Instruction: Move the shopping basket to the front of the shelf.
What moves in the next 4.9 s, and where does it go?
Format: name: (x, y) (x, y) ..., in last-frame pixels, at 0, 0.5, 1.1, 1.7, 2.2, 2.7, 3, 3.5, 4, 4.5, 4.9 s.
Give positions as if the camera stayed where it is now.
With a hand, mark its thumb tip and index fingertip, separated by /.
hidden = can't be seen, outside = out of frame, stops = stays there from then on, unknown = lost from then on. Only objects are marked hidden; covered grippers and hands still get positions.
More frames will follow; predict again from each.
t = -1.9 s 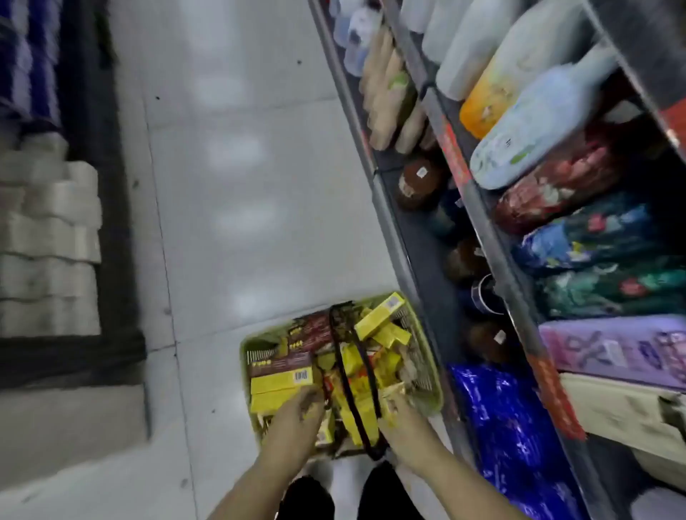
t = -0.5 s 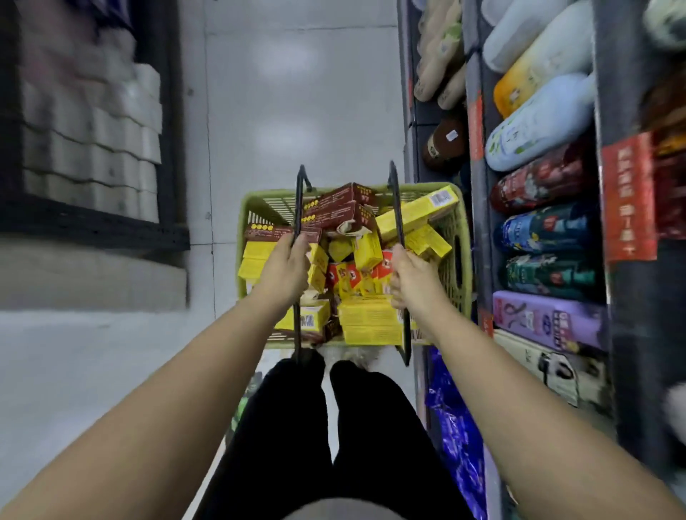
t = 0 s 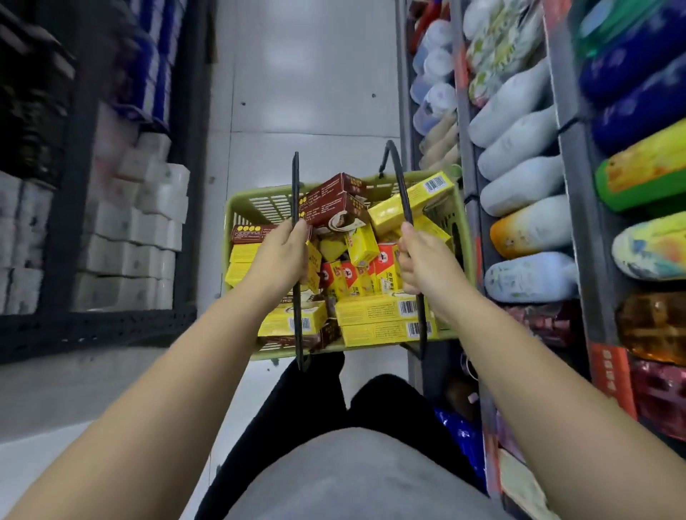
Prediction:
green shopping basket: (348, 266) (315, 26) outside outside outside outside outside outside outside outside outside
left hand: (304, 220)/(302, 240) outside outside outside outside outside outside outside outside outside outside
right hand: (404, 223)/(401, 250) outside/(365, 9) outside outside outside outside outside outside outside outside outside

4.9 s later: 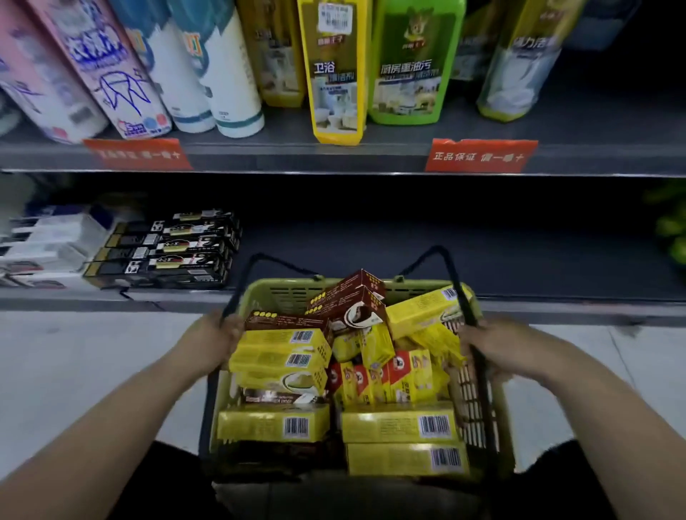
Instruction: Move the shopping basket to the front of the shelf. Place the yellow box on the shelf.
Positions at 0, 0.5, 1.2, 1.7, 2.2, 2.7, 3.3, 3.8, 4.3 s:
yellow shoe polish box: (399, 425) (399, 425) (350, 346) (290, 331) (283, 325) (321, 380) (334, 324) (292, 321) (202, 302)
yellow shoe polish box: (407, 459) (407, 459) (407, 459) (407, 459) (381, 414) (327, 324) (370, 324) (356, 336) (258, 301)
left hand: (233, 322)/(241, 331) (238, 366)/(234, 371) (318, 343)/(337, 341) (303, 314)/(291, 298) (290, 312)/(284, 308) (319, 283)/(351, 311) (340, 293)/(343, 294) (285, 296)/(297, 300) (195, 273)/(204, 279)
right hand: (455, 326)/(463, 351) (419, 416)/(414, 369) (373, 350)/(357, 347) (333, 428)/(330, 362) (395, 434)/(379, 400) (372, 322)/(331, 318) (354, 321)/(372, 299) (363, 304)/(340, 311) (278, 260)/(269, 286)

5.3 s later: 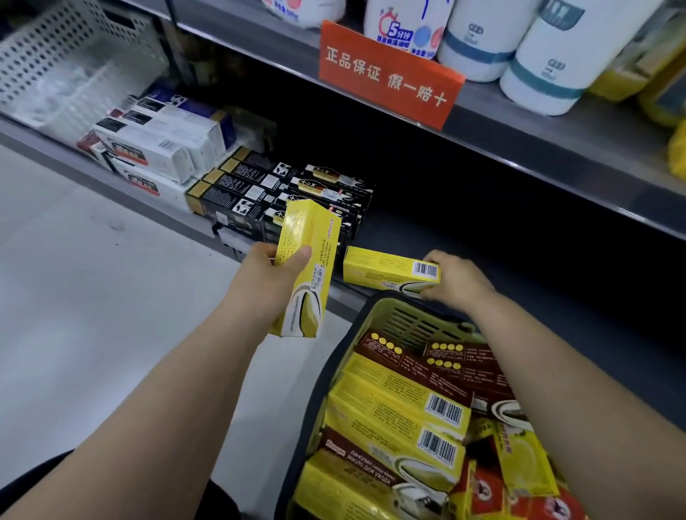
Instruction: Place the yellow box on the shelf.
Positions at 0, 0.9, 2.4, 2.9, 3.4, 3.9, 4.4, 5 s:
yellow shoe polish box: (305, 268) (371, 246) (389, 260) stops
yellow shoe polish box: (391, 271) (397, 286) stops
yellow shoe polish box: (348, 493) (348, 493) outside (454, 417) (441, 244) (389, 239) (397, 241) (397, 241)
yellow shoe polish box: (394, 434) (394, 434) (394, 434) (394, 434) (394, 434) (394, 434) (394, 434) (453, 411)
left hand: (303, 239)/(283, 245) (348, 256)/(350, 265) (398, 361)/(390, 337) (414, 315)/(405, 333) (387, 302)/(384, 291) (389, 313)/(381, 302) (402, 321)/(406, 311) (432, 335)/(419, 341)
right hand: (419, 295)/(420, 269) (370, 236)/(374, 230) outside/(390, 498) (507, 418)/(506, 421) (457, 257)/(467, 227) (400, 254)/(407, 233) (401, 369)/(407, 356) (468, 424)/(472, 392)

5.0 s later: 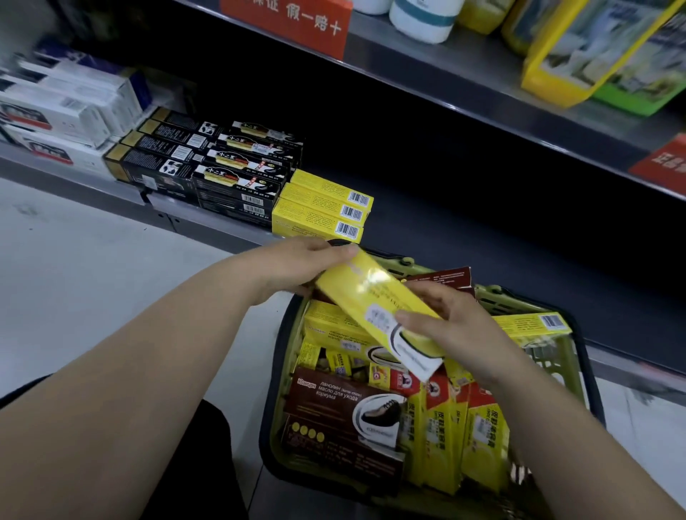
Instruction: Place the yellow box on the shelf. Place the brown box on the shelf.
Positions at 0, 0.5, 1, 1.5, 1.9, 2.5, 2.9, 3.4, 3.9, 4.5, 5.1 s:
yellow shoe polish box: (384, 313) (324, 263) (301, 273) (302, 235) (300, 226) (341, 182) (336, 161) (344, 162) stops
yellow shoe polish box: (343, 327) (365, 336) (382, 295) (366, 156) (326, 175) (331, 175) stops
brown shoe polish box: (364, 319) (364, 319) (364, 319) (364, 319) (364, 319) (364, 319) (364, 319) (364, 319) (389, 303) (340, 286) (367, 295)
brown shoe polish box: (431, 289) (431, 289) (431, 289) (431, 289) (431, 289) (431, 289) (431, 289) (431, 289) (431, 289) (422, 316) (435, 287)
left hand: (357, 248)/(351, 261) (314, 211)/(314, 222) (297, 216)/(302, 230) (274, 192)/(279, 204) (266, 195)/(273, 207) (305, 203)/(296, 202) (318, 231)/(310, 218) (341, 234)/(340, 224) (356, 229)/(334, 217) (342, 231)/(334, 247) (360, 232)/(361, 258)
right hand: (392, 313)/(393, 289) (370, 339)/(378, 298) (404, 295)/(397, 288) (381, 173)/(386, 149) (349, 186)/(345, 170) (351, 176)/(354, 167) (353, 170)/(349, 151) (370, 218)/(361, 213) (401, 297)/(401, 280) (446, 306)/(445, 271) (447, 296)/(451, 292)

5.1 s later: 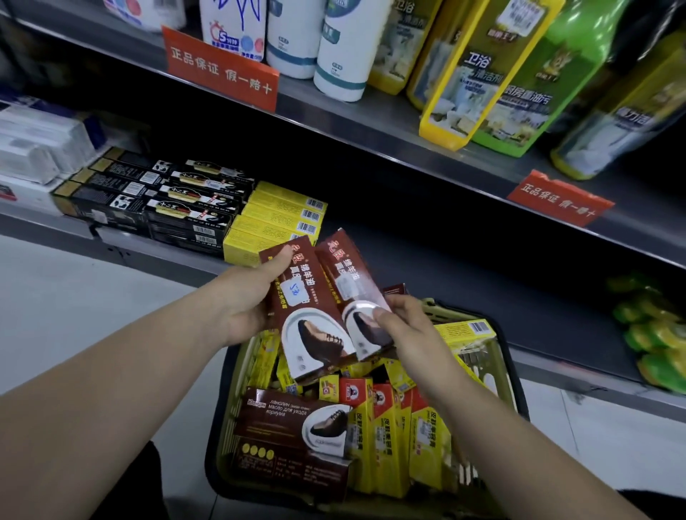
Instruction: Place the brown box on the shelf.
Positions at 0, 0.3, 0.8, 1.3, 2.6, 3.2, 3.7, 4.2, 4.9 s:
brown shoe polish box: (307, 309) (283, 303) (256, 337) (268, 333) (260, 397) (284, 351) (286, 300) (286, 289) (370, 234)
brown shoe polish box: (354, 293) (350, 281) (292, 301) (293, 294) (307, 369) (312, 307) (370, 240) (343, 254) (350, 256)
brown shoe polish box: (393, 291) (393, 291) (362, 307) (341, 276) stops
left hand: (297, 253)/(300, 276) (264, 246)/(269, 266) (297, 251)/(266, 266) (286, 226)/(251, 263) (330, 308)/(315, 339) (307, 255)/(304, 282) (259, 247)/(273, 268) (257, 240)/(267, 256) (310, 281)/(312, 279)
right hand: (374, 304)/(378, 301) (373, 300)/(358, 296) (383, 305)/(392, 273) (366, 300)/(355, 290) (365, 279)/(359, 263) (339, 254)/(336, 270) (376, 248)/(385, 229) (345, 273)/(353, 247) (375, 243)/(378, 216)

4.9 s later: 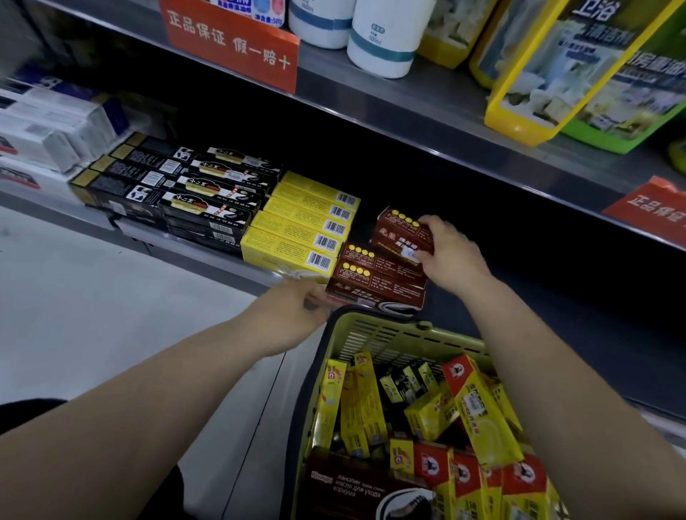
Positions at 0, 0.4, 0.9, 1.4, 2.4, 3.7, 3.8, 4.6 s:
brown shoe polish box: (407, 240) (379, 241) (390, 248) stops
brown shoe polish box: (370, 488) (370, 488) (370, 488) (412, 450) (334, 385) (321, 257) (325, 251) (412, 223)
brown shoe polish box: outside outside outside outside outside (403, 227) (388, 231) (381, 226)
left hand: (331, 300)/(333, 296) (325, 297)/(332, 292) (363, 340)/(368, 339) (386, 358)/(358, 327) (359, 362)/(357, 362) (332, 230)/(329, 252) (330, 227)/(333, 247) (376, 258)/(371, 228)
right hand: (412, 252)/(418, 219) (385, 253)/(382, 233) (366, 438)/(368, 421) (412, 463)/(422, 422) (391, 514)/(398, 489) (418, 238)/(414, 214) (404, 241)/(398, 221) (414, 220)/(426, 194)

